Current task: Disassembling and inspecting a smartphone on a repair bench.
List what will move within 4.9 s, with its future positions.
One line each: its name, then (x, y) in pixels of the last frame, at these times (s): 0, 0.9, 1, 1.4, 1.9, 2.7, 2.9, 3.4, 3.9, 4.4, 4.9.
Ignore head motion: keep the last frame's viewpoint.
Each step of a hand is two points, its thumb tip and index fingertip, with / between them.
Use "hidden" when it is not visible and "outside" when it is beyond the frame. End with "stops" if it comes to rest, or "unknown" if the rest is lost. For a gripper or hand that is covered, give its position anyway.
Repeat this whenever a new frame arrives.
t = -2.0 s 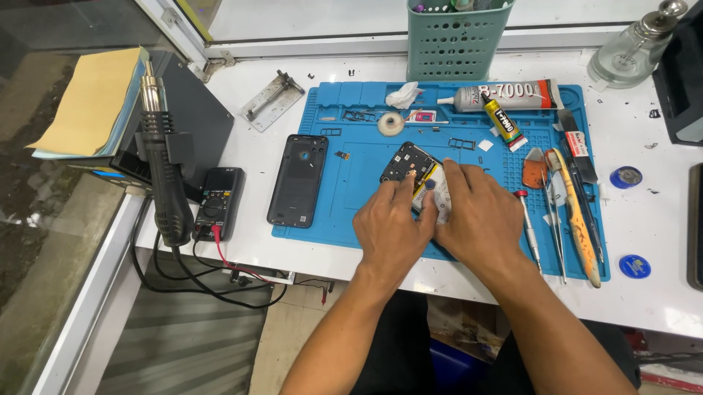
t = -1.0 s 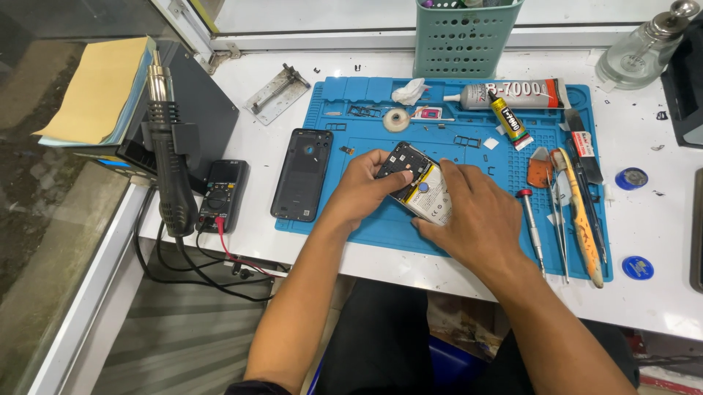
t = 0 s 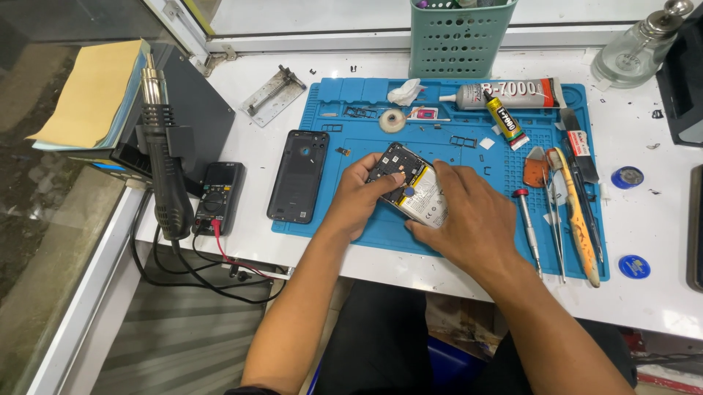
right hand: (415, 226)/(438, 164) (411, 223)/(437, 161) (410, 223)/(436, 161) (409, 224)/(435, 161) (407, 224)/(432, 163) (419, 193)/(421, 180) (420, 187)/(420, 177) (415, 191)/(420, 185) (418, 187)/(420, 192) stops

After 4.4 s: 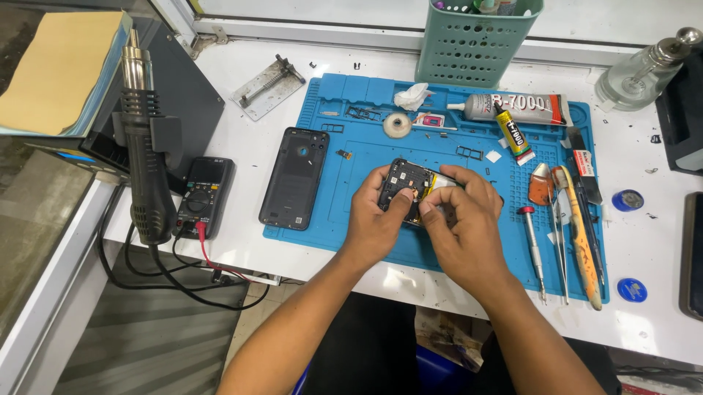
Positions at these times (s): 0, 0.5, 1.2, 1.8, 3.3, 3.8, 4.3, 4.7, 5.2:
smartphone body: (431, 196) (429, 199) (431, 200) (428, 200) (470, 187) (480, 177) stops
blue phone back cover with black inside: (294, 178) (294, 178) (294, 178) (294, 178) (350, 181) (432, 127) (435, 150) (429, 162) (365, 190)
round blue fingerprint sensor with flex cable: hidden hidden hidden hidden (460, 163) (477, 155) (478, 156) (480, 157) (473, 160)
left hand: (406, 188)/(411, 169) (405, 194)/(407, 175) (409, 189)/(408, 171) (405, 187)/(406, 171) (378, 171)/(336, 128) (443, 94)/(443, 91) (447, 114)/(444, 116) (443, 127)/(433, 118) (378, 172)/(360, 127)
right hand: (425, 206)/(426, 210) (427, 205)/(427, 208) (429, 209)/(428, 200) (427, 209)/(426, 199) (489, 189)/(449, 165) (496, 179)/(485, 150) (488, 179)/(486, 151) (490, 180)/(488, 152) (488, 184)/(486, 155)

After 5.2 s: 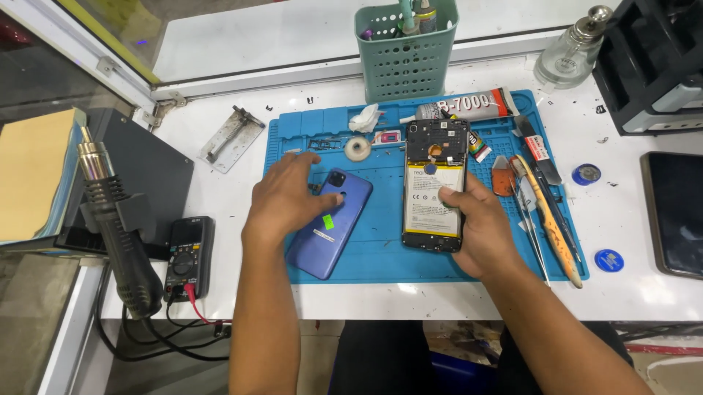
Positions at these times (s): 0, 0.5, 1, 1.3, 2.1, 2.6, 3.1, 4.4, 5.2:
smartphone body: (435, 185) (424, 198) (417, 202) (417, 202) (423, 195) (430, 190) (469, 178) (430, 196) (406, 182)
blue phone back cover with black inside: (331, 223) (330, 238) (330, 238) (330, 238) (330, 238) (354, 208) (443, 167) (426, 195) (400, 181)
round blue fingerprint sensor with flex cable: (429, 169) hidden hidden hidden hidden (276, 202) stops
left hand: (341, 202)/(317, 163) (421, 168)/(417, 163) (406, 176)/(408, 181) (399, 179)/(403, 186) (334, 215)/(309, 199) (370, 202)/(334, 175) (463, 175)/(429, 140) (424, 162)/(464, 146) (372, 129)/(416, 129)
right hand: (442, 193)/(438, 164) (428, 204)/(417, 180) (420, 208)/(407, 188) (422, 207)/(408, 187) (432, 199)/(420, 178) (441, 193)/(429, 169) (477, 172)/(453, 149) (440, 191)/(430, 188) (391, 223)/(419, 168)

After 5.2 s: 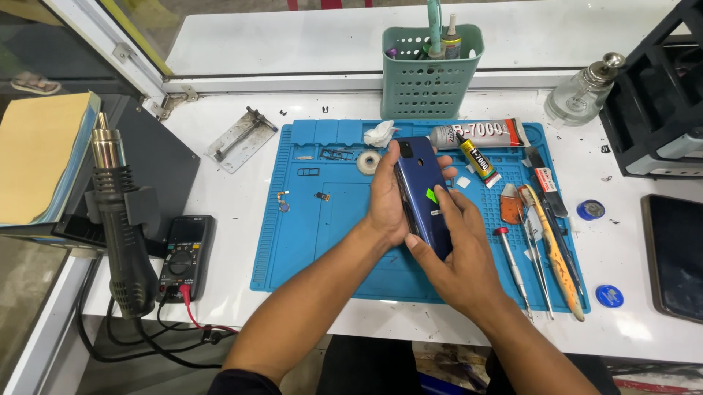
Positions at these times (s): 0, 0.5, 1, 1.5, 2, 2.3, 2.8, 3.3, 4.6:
smartphone body: (425, 200) (424, 197) (416, 179) (422, 181) (439, 170) (428, 165) (431, 169) (432, 167) (478, 216)
blue phone back cover with black inside: (427, 199) (422, 197) (413, 180) (419, 183) (437, 172) (427, 167) (432, 172) (432, 169) (483, 216)
left hand: (396, 144)/(437, 149) (407, 156)/(440, 157) (372, 132)/(429, 133) (378, 135)/(408, 144) (409, 139)/(439, 173) (401, 127)/(420, 173) (409, 131)/(429, 177) (406, 135)/(432, 169) (474, 177)/(459, 223)
right hand: (409, 239)/(440, 188) (406, 246)/(434, 190) (419, 233)/(421, 212) (414, 238)/(427, 213) (425, 223)/(448, 199) (461, 211)/(430, 220) (459, 219)/(433, 224) (453, 222)/(431, 227) (499, 217)/(489, 252)

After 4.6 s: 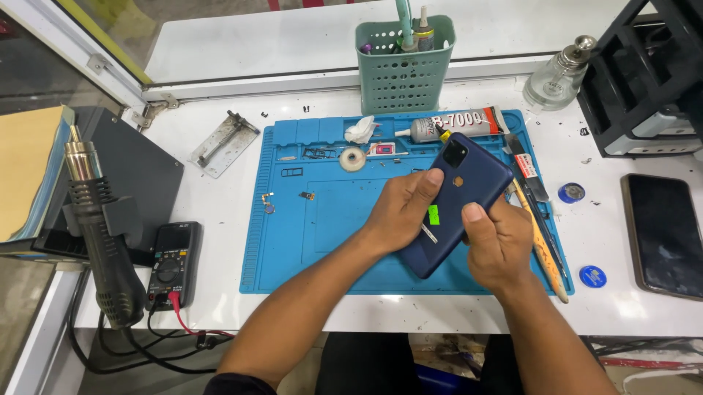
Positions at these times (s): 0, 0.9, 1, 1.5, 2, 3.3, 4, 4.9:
smartphone body: (453, 205) (457, 193) (462, 191) (467, 204) (481, 198) (487, 196) (495, 179) (505, 214)
blue phone back cover with black inside: (453, 205) (457, 195) (462, 193) (467, 206) (481, 200) (487, 199) (495, 181) (505, 224)
left hand: (444, 168)/(435, 214) (446, 195)/(423, 196) (445, 200)/(420, 193) (467, 218)/(425, 208) (448, 199)/(455, 185) (279, 148)/(291, 151) (451, 182)/(451, 161) (467, 252)/(473, 221)
right hand: (473, 205)/(467, 240) (514, 188)/(488, 174) (518, 183)/(504, 156) (499, 197)/(478, 192) (553, 195)/(529, 186) (549, 179)/(536, 182) (594, 164)/(556, 168) (587, 192)/(556, 193)

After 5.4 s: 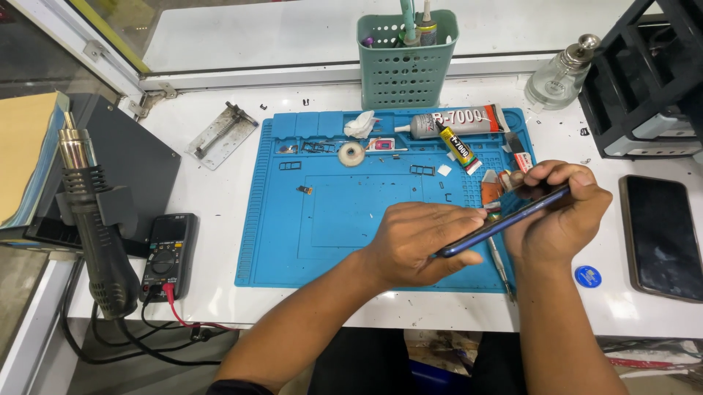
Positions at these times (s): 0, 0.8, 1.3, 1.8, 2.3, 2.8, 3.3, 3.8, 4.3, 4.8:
smartphone body: (503, 217) (500, 167) (485, 156) (481, 158) (475, 176) (439, 189) (492, 163) (515, 157) (502, 162) (502, 163)
blue phone back cover with black inside: (503, 223) hidden hidden (468, 154) (474, 176) hidden hidden hidden hidden hidden
left hand: (482, 262)/(480, 225) (482, 247)/(487, 196) (441, 179)/(456, 155) (463, 212)/(464, 162) (494, 265)/(471, 170) (433, 180)/(427, 138) (350, 134)/(354, 128) (415, 179)/(420, 164) (416, 178)/(412, 174) (417, 174)/(413, 170)
right hand: (580, 177)/(554, 183) (492, 182)/(465, 175) (479, 176)/(461, 152) (485, 177)/(477, 155) (484, 178)/(458, 164) (443, 197)/(436, 170) (506, 174)/(496, 168) (530, 161)/(507, 170) (512, 164)/(512, 180) (510, 165)/(516, 177)

